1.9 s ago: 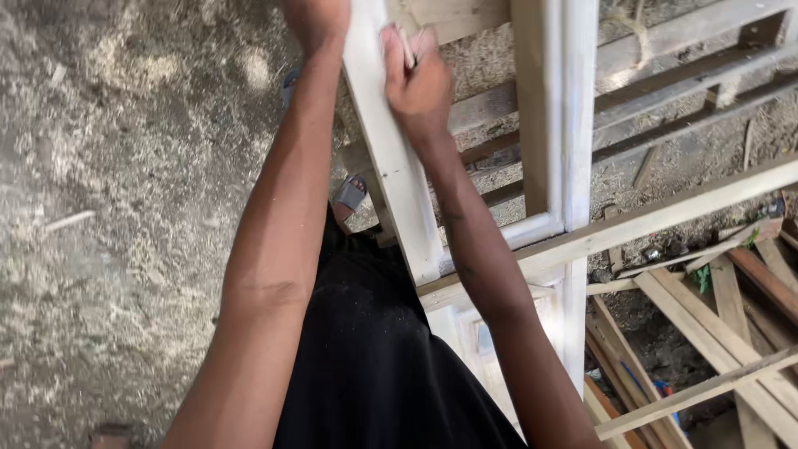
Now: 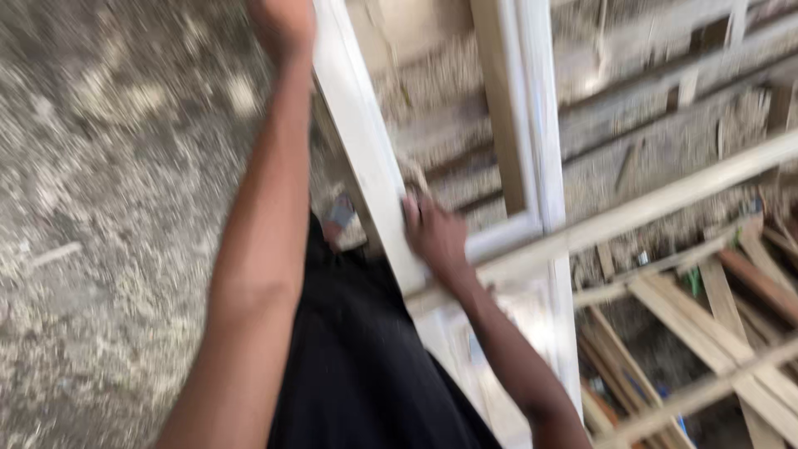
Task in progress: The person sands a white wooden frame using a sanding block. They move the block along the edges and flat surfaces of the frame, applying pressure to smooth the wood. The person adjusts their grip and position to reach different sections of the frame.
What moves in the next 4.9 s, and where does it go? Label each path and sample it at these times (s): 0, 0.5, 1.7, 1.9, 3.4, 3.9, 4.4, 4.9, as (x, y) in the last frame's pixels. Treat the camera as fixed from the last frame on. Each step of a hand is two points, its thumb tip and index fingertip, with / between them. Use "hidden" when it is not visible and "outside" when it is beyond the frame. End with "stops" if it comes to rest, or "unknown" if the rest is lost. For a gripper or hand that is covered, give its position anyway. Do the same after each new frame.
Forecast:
small folded sandpaper block: (415, 202) outside outside outside outside (363, 2) outside (358, 22)
right hand: (406, 200)/(421, 199) outside outside outside outside outside/(357, 20) outside (343, 4)/(363, 36)

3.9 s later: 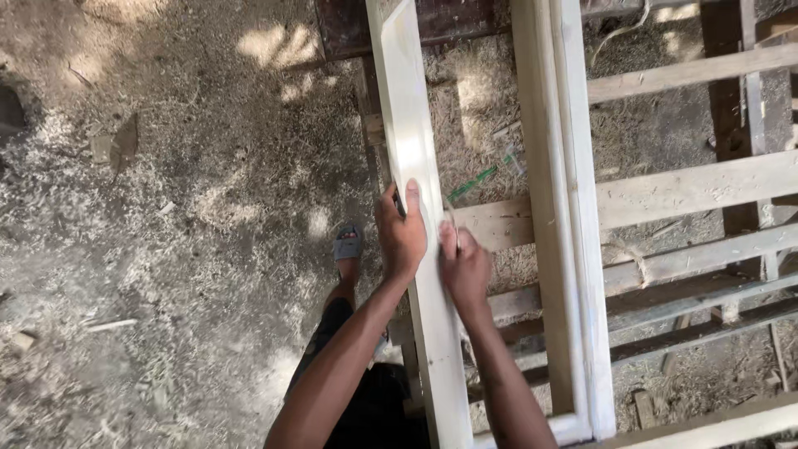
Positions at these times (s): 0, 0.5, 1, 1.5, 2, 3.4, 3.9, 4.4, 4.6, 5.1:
small folded sandpaper block: (454, 237) (427, 84) (450, 255) (428, 140) (412, 146) (407, 90) (418, 116) (416, 86) (410, 37) (408, 42)
left hand: (410, 186)/(392, 185) (409, 191)/(390, 188) (408, 192)/(393, 191) (400, 174)/(390, 180) outside outside outside outside stops
right hand: (446, 225)/(446, 245) (422, 73)/(424, 99) (443, 246)/(451, 262) (428, 131)/(427, 135) (418, 172)/(422, 145) (393, 104)/(411, 79) (399, 132)/(418, 101) (401, 115)/(404, 80) (387, 74)/(403, 37) (402, 77)/(406, 36)

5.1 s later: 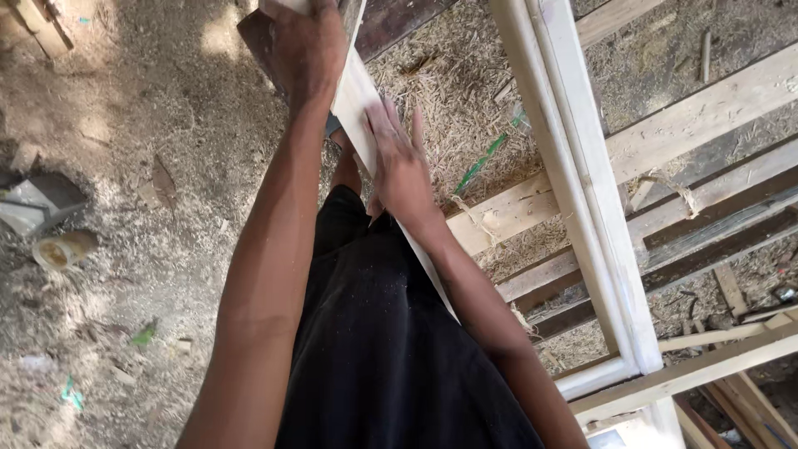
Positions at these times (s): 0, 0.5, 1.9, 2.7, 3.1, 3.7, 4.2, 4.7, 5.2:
small folded sandpaper block: (375, 115) (367, 111) (411, 172) (406, 206) (401, 194) (399, 183) (406, 199) (406, 186) (396, 172)
left hand: outside/(258, 2) outside/(257, 4) (323, 8)/(275, 15) (326, 26)/(310, 42) (328, 35)/(310, 51) (333, 25)/(307, 37) outside/(247, 3) (330, 1)/outside unknown
right hand: (382, 149)/(370, 115) (369, 153)/(363, 109) (413, 180)/(405, 162) (405, 216)/(404, 195) (405, 203)/(404, 186) (402, 187)/(398, 173) (408, 203)/(401, 185) (412, 199)/(407, 181) (404, 183)/(399, 164)

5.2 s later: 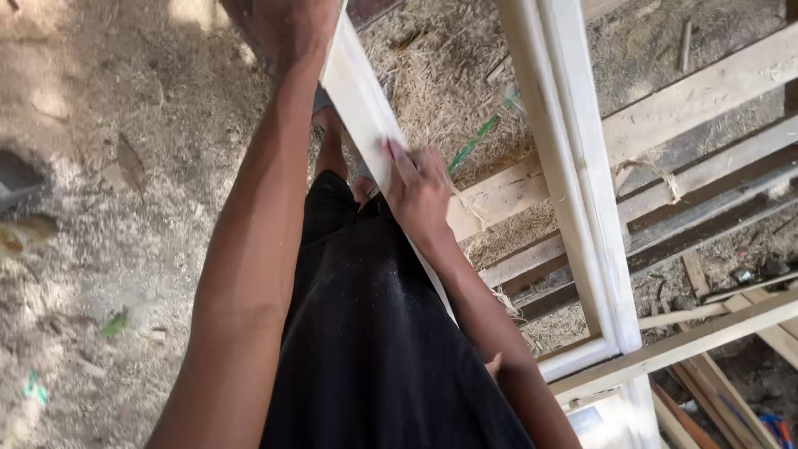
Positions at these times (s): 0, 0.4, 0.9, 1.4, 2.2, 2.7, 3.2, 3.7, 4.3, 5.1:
small folded sandpaper block: (391, 148) (390, 109) (380, 75) (418, 171) (375, 90) (428, 190) (445, 215) (392, 118) (404, 144) (425, 176)
right hand: (399, 160)/(395, 140) (394, 126)/(393, 117) (380, 94)/(386, 53) (406, 178)/(417, 142) (363, 105)/(386, 77) (410, 194)/(428, 161) (431, 220)/(441, 189) (395, 124)/(396, 109) (414, 141)/(399, 141) (429, 178)/(422, 145)

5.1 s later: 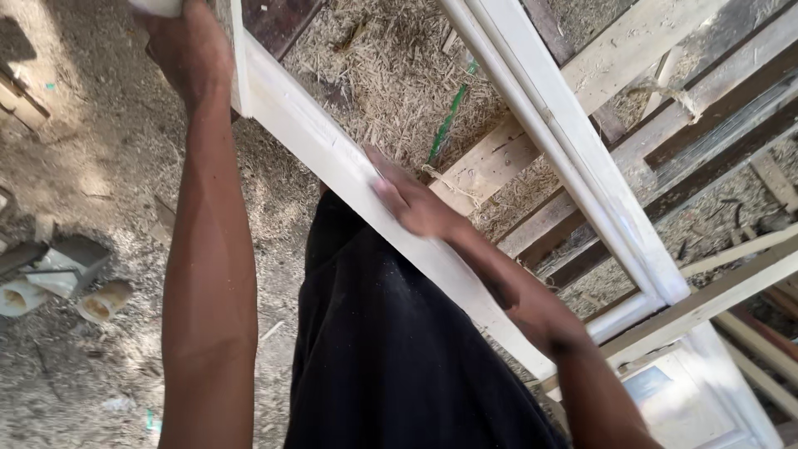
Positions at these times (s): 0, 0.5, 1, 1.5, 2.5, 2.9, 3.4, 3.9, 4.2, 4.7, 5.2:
small folded sandpaper block: (378, 172) (394, 184) (359, 137) (385, 161) (391, 162) (416, 182) (383, 159) (353, 133) (385, 171) hidden hidden
left hand: outside/(149, 1) outside outside/(143, 4) outside/(135, 8) outside/(130, 11) outside/(131, 4) outside/(143, 8) outside (198, 6)/(170, 14) (451, 182)/(409, 200) (439, 184)/(421, 194)
right hand: (376, 174)/(370, 141) (384, 183)/(385, 155) (371, 150)/(353, 135) (389, 157)/(365, 145) (396, 165)/(375, 155) (421, 190)/(396, 173) (373, 167)/(365, 137) (357, 129)/(352, 119) (391, 174)/(379, 158) (380, 163)/(392, 157) (392, 147)/(410, 157)

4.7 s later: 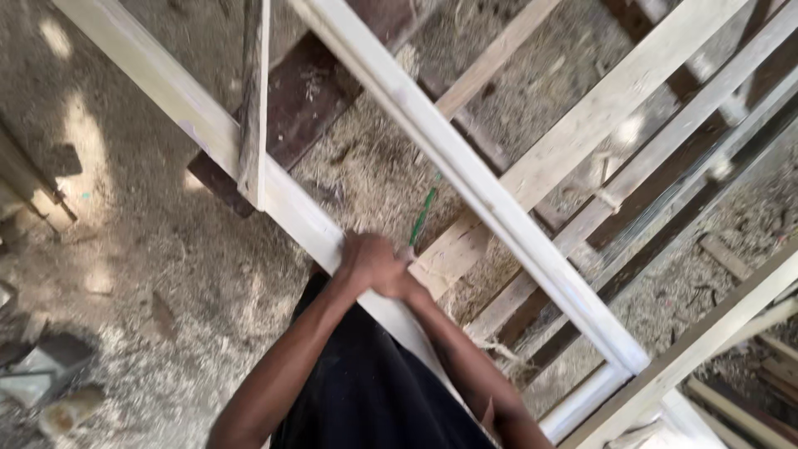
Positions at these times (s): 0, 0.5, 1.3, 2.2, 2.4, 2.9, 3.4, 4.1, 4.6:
left hand: (418, 257)/(385, 274) (411, 262)/(396, 271) (422, 259)/(398, 267) (417, 257)/(396, 269) (414, 253)/(394, 266) (408, 253)/(395, 267) (417, 252)/(396, 271) (330, 214)/(322, 199) (200, 136)/(165, 142)
right hand: (361, 245)/(373, 243) (370, 232)/(387, 242) (378, 229)/(388, 253) (376, 239)/(384, 254) (374, 236)/(384, 247) (375, 245)/(388, 248) (362, 248)/(375, 242) (384, 309)/(398, 280) (343, 271)/(350, 232)

